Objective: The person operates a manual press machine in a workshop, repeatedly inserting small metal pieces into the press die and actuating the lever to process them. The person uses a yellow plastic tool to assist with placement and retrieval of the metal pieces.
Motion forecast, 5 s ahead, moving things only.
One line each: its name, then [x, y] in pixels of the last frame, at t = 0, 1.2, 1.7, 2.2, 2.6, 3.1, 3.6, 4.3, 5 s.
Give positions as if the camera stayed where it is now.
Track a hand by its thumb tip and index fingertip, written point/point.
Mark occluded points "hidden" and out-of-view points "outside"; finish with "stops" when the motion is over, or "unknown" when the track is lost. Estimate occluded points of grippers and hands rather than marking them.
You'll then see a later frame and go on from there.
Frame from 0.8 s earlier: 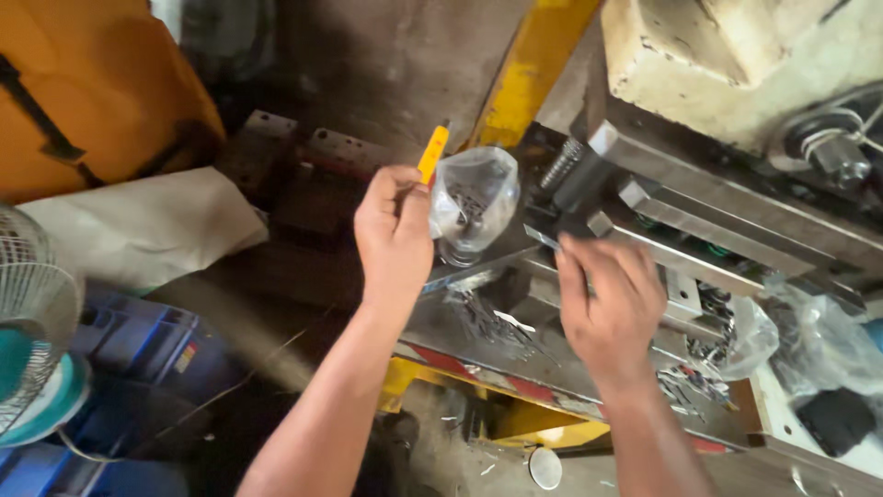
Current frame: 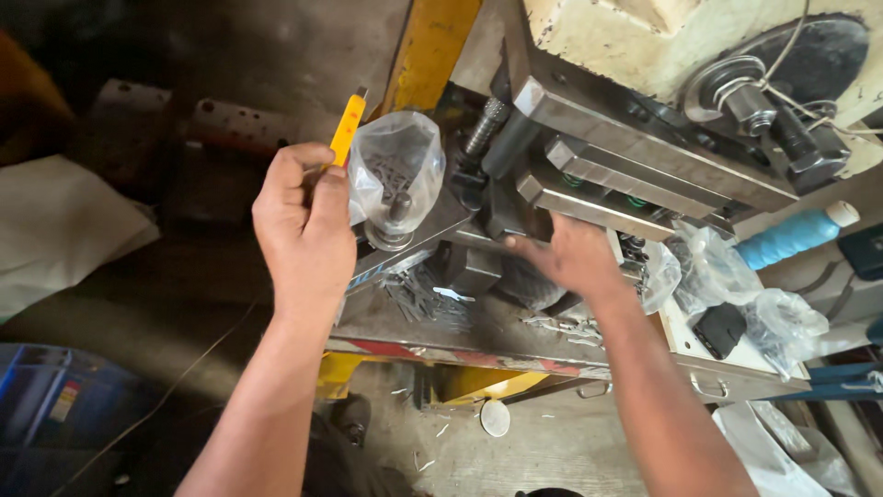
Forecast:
yellow plastic utility knife: [346, 131] [351, 132] [353, 130] [354, 131] [356, 130] [356, 134] [348, 142] [336, 154] [346, 142]
left hand: [335, 171]/[338, 165] [341, 172]/[343, 165] [347, 171]/[346, 165] [345, 170]/[346, 163] [346, 171]/[347, 168] [344, 171]/[346, 166] [339, 159]/[330, 216] [314, 173]/[318, 176] [317, 170]/[317, 171]
right hand: [507, 244]/[536, 196] [513, 212]/[517, 208] [510, 266]/[530, 210] [517, 238]/[551, 186] [521, 242]/[550, 195] [512, 251]/[544, 186] [540, 303]/[548, 286] [520, 339]/[522, 335] [485, 324]/[492, 320]

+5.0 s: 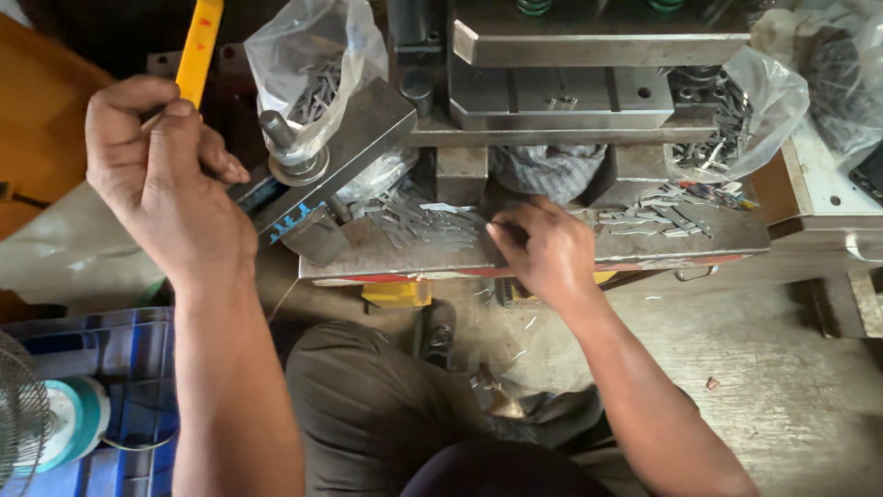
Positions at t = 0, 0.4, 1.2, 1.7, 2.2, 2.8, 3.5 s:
yellow plastic utility knife: [197, 55] [196, 54] [203, 44] [197, 35] [181, 34] [173, 32] [200, 40]
small flat metal strip: hidden [507, 211] [523, 130] [537, 59] hidden hidden hidden
left hand: [181, 104]/[175, 107] [189, 102]/[182, 103] [212, 102]/[209, 94] [219, 94]/[208, 85] [204, 91]/[198, 88] [199, 87]/[191, 82] [219, 92]/[213, 85]
right hand: [492, 228]/[501, 221] [521, 221]/[535, 223] [552, 185]/[559, 170] [520, 104]/[538, 45] [532, 88]/[564, 23] [540, 112]/[586, 9] [518, 146]/[545, 34]

